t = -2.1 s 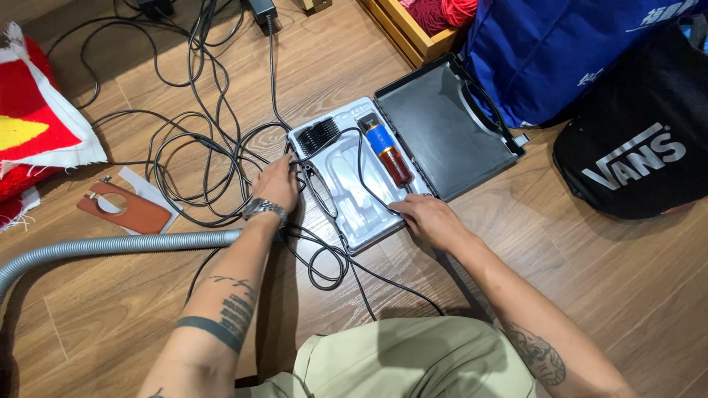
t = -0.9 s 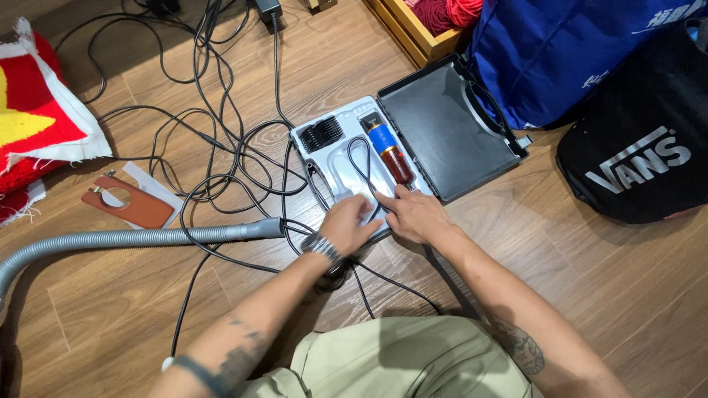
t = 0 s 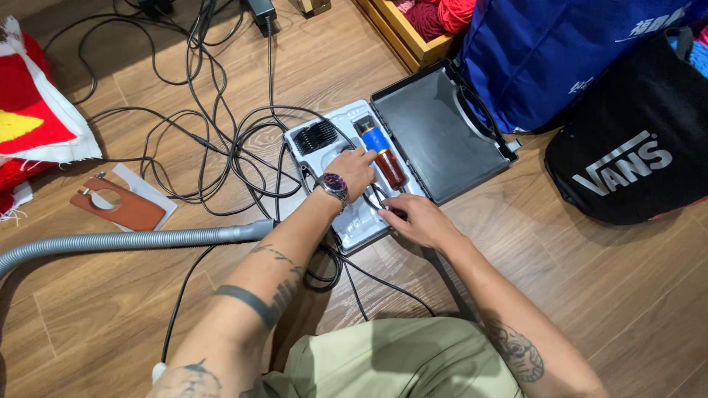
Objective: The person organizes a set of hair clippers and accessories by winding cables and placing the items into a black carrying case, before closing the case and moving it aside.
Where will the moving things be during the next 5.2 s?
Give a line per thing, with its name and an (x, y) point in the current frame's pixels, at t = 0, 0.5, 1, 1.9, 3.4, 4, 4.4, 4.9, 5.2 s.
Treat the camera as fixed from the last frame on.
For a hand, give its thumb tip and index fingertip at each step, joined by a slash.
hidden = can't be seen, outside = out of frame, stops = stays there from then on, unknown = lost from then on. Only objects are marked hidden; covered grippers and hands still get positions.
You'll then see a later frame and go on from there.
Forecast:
black clipper power cord: (374, 197) (365, 183) (363, 182) (366, 178) (381, 200) (385, 201) (383, 198) (377, 192) (369, 191)
left hand: (369, 179)/(363, 177) (360, 171)/(359, 165) (267, 113)/(268, 83) (381, 182)/(370, 188) (374, 199)/(378, 155) (381, 204)/(363, 162) (388, 202)/(365, 162) (388, 207)/(365, 170) (373, 170)/(365, 176)
right hand: (384, 212)/(384, 204) (377, 213)/(368, 204) (374, 210)/(368, 204) (375, 212)/(377, 182) (405, 211)/(395, 209) (412, 232)/(403, 218) (402, 238)/(407, 224) (392, 218)/(394, 215) (374, 207)/(376, 202)

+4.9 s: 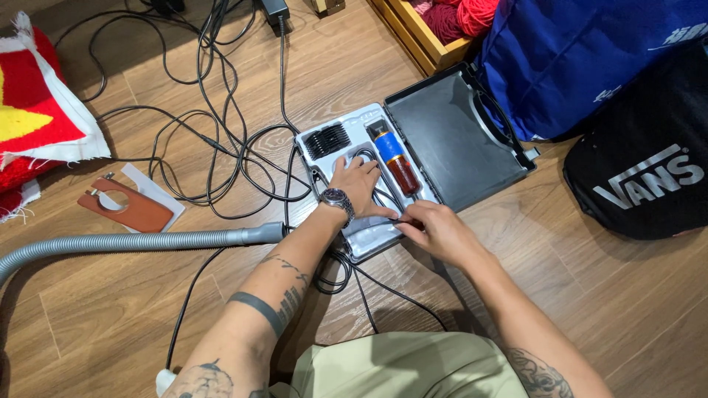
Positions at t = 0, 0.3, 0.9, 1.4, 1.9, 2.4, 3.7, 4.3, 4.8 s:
black clipper power cord: (387, 201) (379, 199) (369, 191) (371, 185) (378, 187) (379, 187) (386, 204) (389, 213) (380, 209)
left hand: (398, 216)/(375, 177) (383, 178)/(374, 183) (308, 225)/(292, 238) (353, 192)/(350, 187) (373, 175)/(372, 186) (370, 171)/(357, 165) (380, 202)/(381, 164) (379, 205)/(380, 163) (385, 205)/(382, 165)
right hand: (403, 229)/(405, 226) (384, 217)/(387, 211) (386, 203)/(384, 191) (380, 208)/(382, 199) (383, 211)/(388, 190) (384, 217)/(379, 205) (372, 264)/(371, 252) (416, 230)/(411, 225) (394, 226)/(396, 221)

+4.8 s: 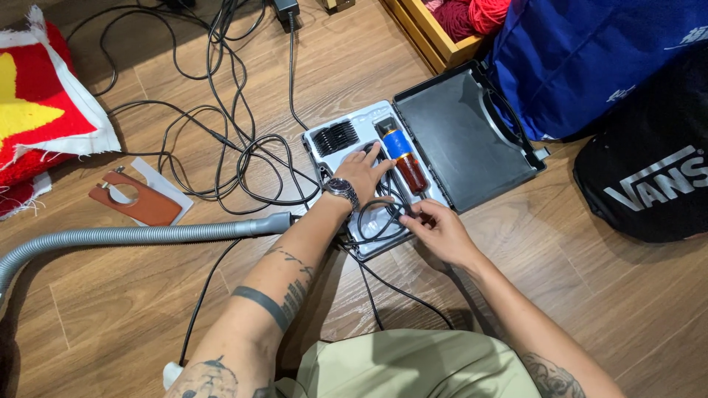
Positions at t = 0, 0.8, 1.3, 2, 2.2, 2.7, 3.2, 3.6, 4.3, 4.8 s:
black clipper power cord: (389, 205) (396, 199) (384, 190) (380, 178) (382, 182) (389, 190) (390, 193) (390, 191) (388, 189) (382, 181)
left hand: (394, 200)/(391, 161) (393, 204)/(388, 160) (373, 173)/(372, 145) (362, 157)/(364, 136) (372, 151)/(380, 147) (399, 205)/(388, 156) (394, 219)/(385, 156) (395, 216)/(379, 155) (392, 219)/(382, 155) (364, 194)/(346, 168)
right hand: (403, 221)/(406, 216) (414, 188)/(417, 190) (381, 170)/(399, 168) (395, 204)/(394, 182) (397, 204)/(394, 182) (397, 212)/(402, 187) (407, 222)/(414, 202) (414, 227)/(411, 206) (400, 223)/(397, 203) (394, 224)/(403, 193)

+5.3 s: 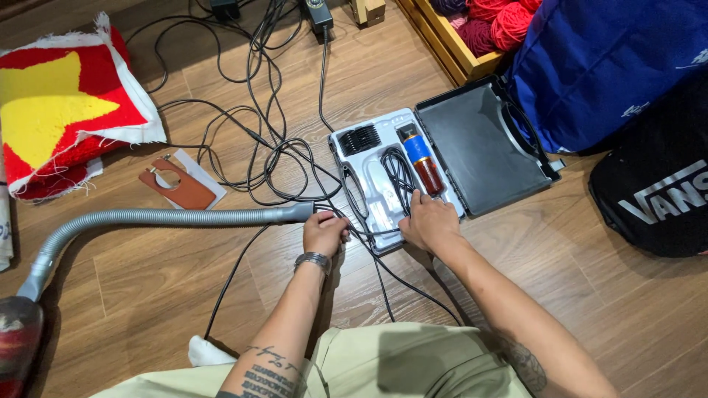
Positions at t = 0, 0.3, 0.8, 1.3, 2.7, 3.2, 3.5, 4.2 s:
gray ribbed vacuum hose: (168, 218) (168, 218) (168, 218) (164, 219) (157, 220) stops
black vacuum power cord: (236, 268) (236, 268) (236, 268) (236, 268) (236, 268) (236, 268) (236, 268) (213, 259)
left hand: (348, 221)/(332, 216) (338, 207)/(332, 203) (320, 214)/(317, 211) (320, 213)/(318, 208) (298, 226)/(303, 202) (267, 209)/(267, 213) (223, 197)/(212, 200) (244, 247)/(242, 247)

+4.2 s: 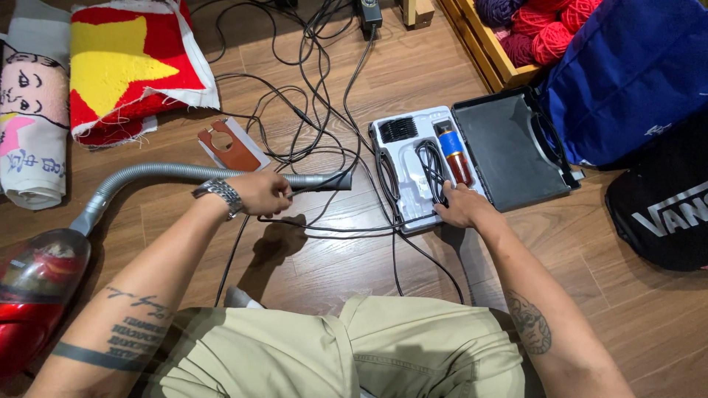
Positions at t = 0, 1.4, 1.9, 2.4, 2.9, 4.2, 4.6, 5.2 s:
black vacuum power cord: (249, 219) (181, 152) (157, 197) (159, 204) (160, 219) (162, 229) stops
left hand: (286, 207)/(282, 208) (130, 81)/(128, 85) (274, 165)/(281, 151) (313, 133)/(306, 134) (76, 136)/(66, 123) (358, 162)/(347, 161) (424, 154)/(416, 158) (419, 155)/(414, 160)
right hand: (439, 205)/(449, 185) (442, 206)/(452, 189) (443, 209)/(451, 192) (443, 209)/(452, 188) (442, 210)/(451, 197) (436, 207)/(447, 186) (440, 203)/(441, 203) (454, 189)/(458, 205)

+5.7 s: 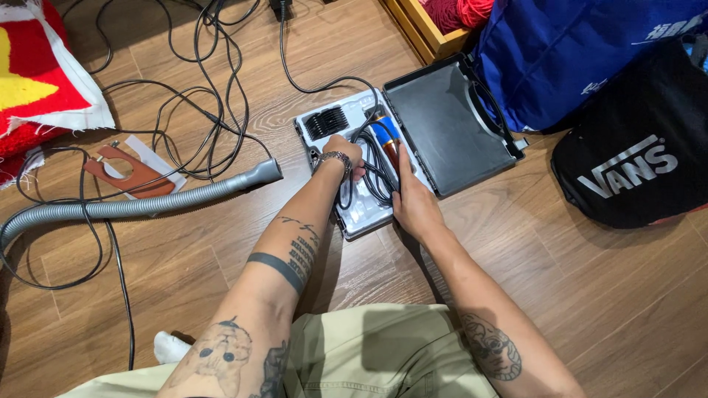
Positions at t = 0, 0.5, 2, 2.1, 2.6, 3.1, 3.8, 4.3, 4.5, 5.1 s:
left hand: (353, 149)/(357, 162) (353, 147)/(360, 160) (382, 214)/(385, 186) (384, 220)/(386, 191) (335, 170)/(320, 157) (327, 150)/(328, 145) (360, 137)/(354, 128) (375, 164)/(355, 137) (374, 161)/(363, 135) (381, 170)/(387, 138)
right hand: (397, 195)/(404, 146) (390, 184)/(395, 147) (387, 200)/(376, 195) (390, 199)/(378, 189) (380, 196)/(377, 187) (384, 192)/(375, 175) (391, 189)/(381, 177) (398, 182)/(390, 181) (397, 171)/(398, 171) (393, 185)/(390, 181)

